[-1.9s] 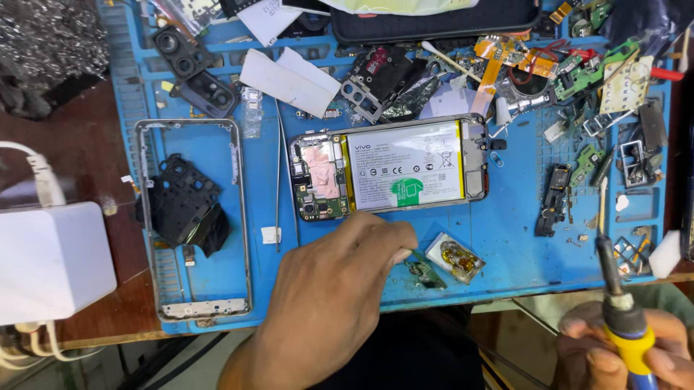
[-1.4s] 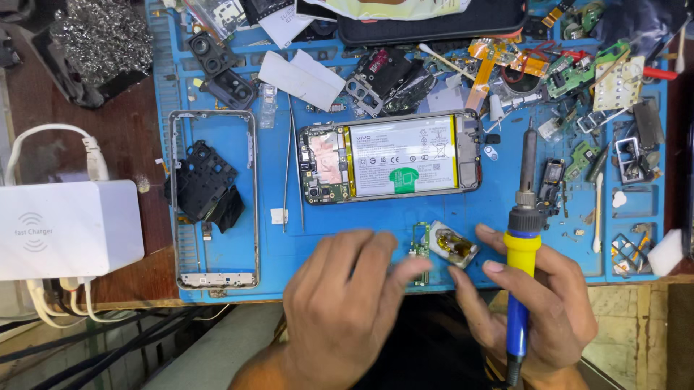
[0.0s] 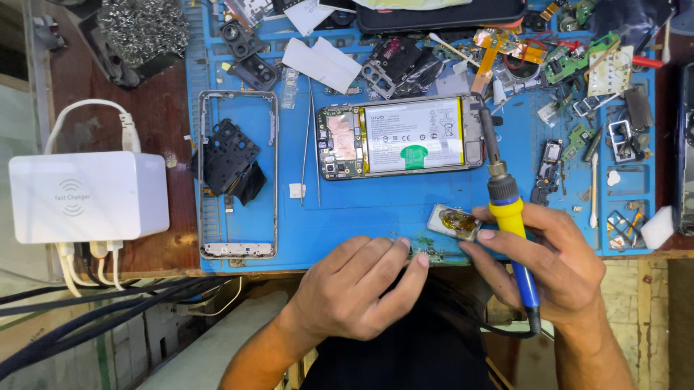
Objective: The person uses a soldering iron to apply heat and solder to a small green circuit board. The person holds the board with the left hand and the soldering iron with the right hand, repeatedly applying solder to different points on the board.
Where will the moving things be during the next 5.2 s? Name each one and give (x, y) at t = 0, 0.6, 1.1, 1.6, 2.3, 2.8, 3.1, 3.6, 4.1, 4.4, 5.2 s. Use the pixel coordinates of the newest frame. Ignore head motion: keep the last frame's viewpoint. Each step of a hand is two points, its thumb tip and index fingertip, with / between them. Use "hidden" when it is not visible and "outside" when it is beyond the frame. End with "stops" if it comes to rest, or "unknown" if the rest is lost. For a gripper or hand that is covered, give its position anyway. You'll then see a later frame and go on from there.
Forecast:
blue and yellow soldering iron: (506, 209) (631, 299) (602, 300) (591, 300) (586, 297) (584, 294) (584, 295) (587, 292) (590, 345) (582, 338) (591, 349)
small green circuit board: (427, 252) (435, 240) (445, 238) (447, 239) (449, 248) (450, 247) (451, 249) stops
left hand: (411, 269)/(416, 259) (417, 260)/(416, 253) (425, 248)/(421, 244) (428, 252)/(426, 247) (421, 245)/(426, 253) (420, 248)/(425, 253) (418, 248)/(424, 254) (419, 250)/(423, 256) (416, 254)/(421, 259) stops
right hand: (465, 245)/(491, 231) (644, 316)/(647, 300) (628, 309)/(637, 296) (605, 316)/(623, 297) (601, 310)/(619, 292) (595, 305)/(615, 292) (596, 298)/(617, 290) (598, 298)/(614, 291) (600, 362)/(618, 331) (585, 354)/(603, 319) (594, 363)/(608, 338)

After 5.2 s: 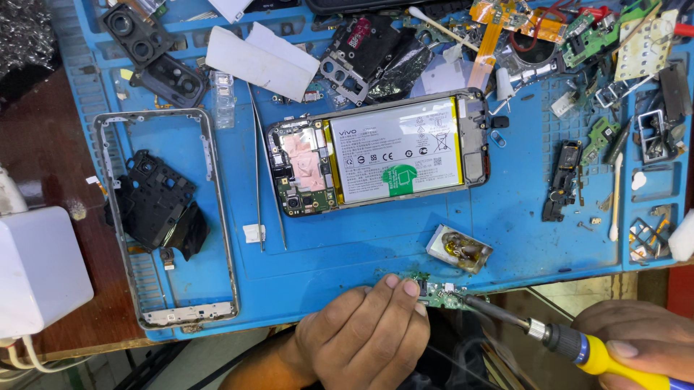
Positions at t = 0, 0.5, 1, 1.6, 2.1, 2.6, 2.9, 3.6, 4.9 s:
blue and yellow soldering iron: (593, 354) (597, 362) (588, 359) (594, 361) (593, 360) (586, 359) (588, 359) (611, 336) (611, 375)
right hand: (596, 365)/(614, 347) (597, 381)/(609, 342) (594, 380)/(608, 341) (598, 383)/(606, 344) (596, 381)/(603, 343) (592, 377)/(608, 340) (596, 380)/(609, 339) (619, 347)/(621, 329) (629, 366)/(610, 364)

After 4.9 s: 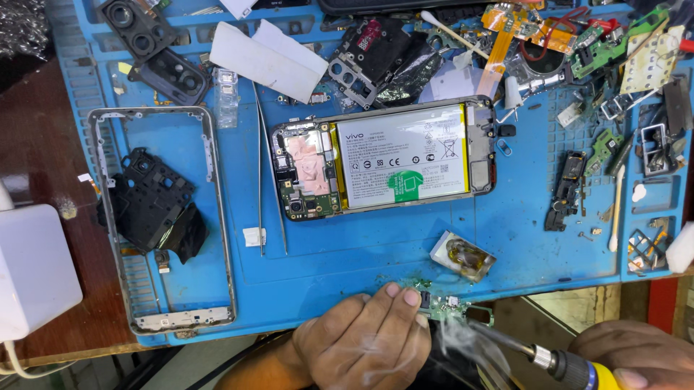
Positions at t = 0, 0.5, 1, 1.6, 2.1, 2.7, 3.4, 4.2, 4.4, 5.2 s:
blue and yellow soldering iron: (600, 379) (593, 373) (595, 376) (594, 375) (650, 349) (650, 315) (649, 312) (642, 307) (633, 304) (624, 296)
small green circuit board: (447, 308) (445, 307) (446, 308) (447, 308) (449, 301) (451, 293) (453, 294) (453, 297) (452, 304) (449, 316)
left hand: (403, 320)/(410, 317) (400, 313)/(409, 315) (402, 311)/(409, 317) (402, 314)/(409, 318) (413, 304)/(415, 310) (426, 306)/(424, 306) (428, 306)/(424, 307) (423, 309)/(424, 305) (426, 320)/(425, 310) (421, 327)/(422, 317)
right hand: (617, 370)/(598, 368) (610, 364)/(587, 360) (610, 362)/(588, 361) (610, 362)/(586, 360) (637, 366)/(614, 351) (690, 341)/(687, 310) outside/(691, 305) (685, 330)/(686, 300) (670, 325)/(676, 302) (657, 313)/(661, 297)

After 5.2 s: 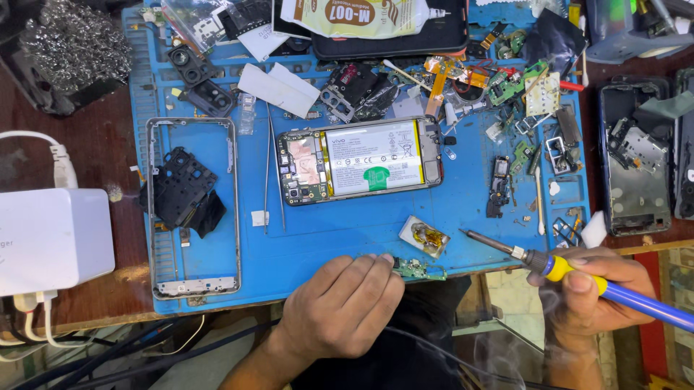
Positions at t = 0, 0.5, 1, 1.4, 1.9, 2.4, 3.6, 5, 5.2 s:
blue and yellow soldering iron: (557, 268) (559, 266) (558, 284) (538, 294) (531, 293) (529, 292) (532, 298) (526, 300) (523, 300)
left hand: (392, 281)/(392, 271) (390, 281)/(390, 272) (390, 276)/(390, 272) (386, 273)/(391, 275) (387, 277)/(394, 276) (387, 281)/(394, 278) (380, 270)/(390, 274) stops
right hand: (579, 275)/(585, 266) (582, 270)/(580, 267) (583, 292)/(581, 274) (558, 293)/(555, 277) (553, 289)/(548, 279) (555, 290)/(555, 274) (543, 306)/(553, 285) (538, 303)/(545, 287) (536, 306)/(541, 293)

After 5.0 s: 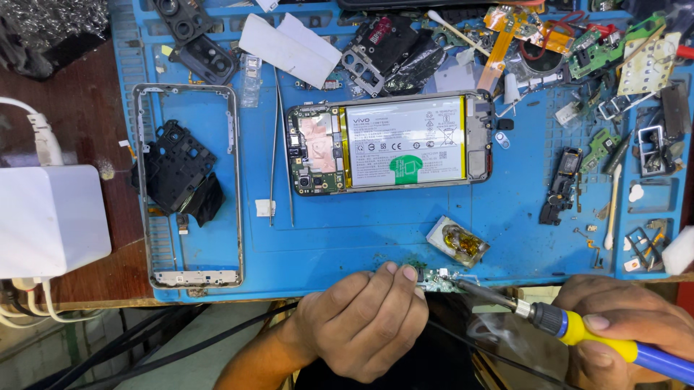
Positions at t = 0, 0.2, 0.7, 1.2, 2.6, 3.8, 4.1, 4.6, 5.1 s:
right hand: (590, 333)/(602, 316) (586, 335)/(595, 321) (591, 331)/(600, 314) (596, 343)/(598, 320) (604, 337)/(604, 317) (608, 336)/(606, 313) (592, 335)/(600, 310) (587, 329)/(597, 309) (589, 330)/(598, 309)

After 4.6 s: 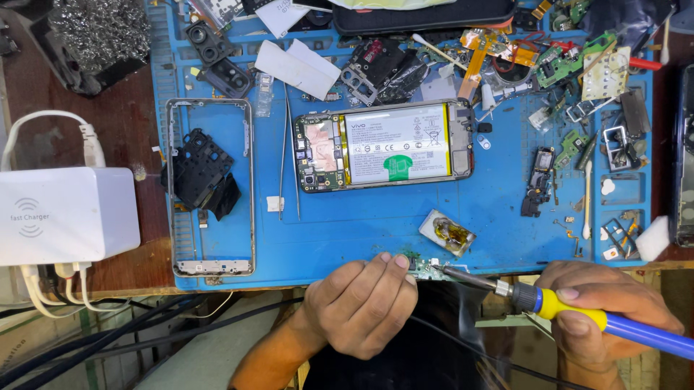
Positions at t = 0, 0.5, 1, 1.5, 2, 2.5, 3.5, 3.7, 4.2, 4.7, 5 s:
right hand: (568, 309)/(579, 292) (570, 309)/(580, 291) (573, 309)/(581, 291) (577, 310)/(582, 291) (582, 313)/(582, 292) (589, 316)/(582, 291) stops

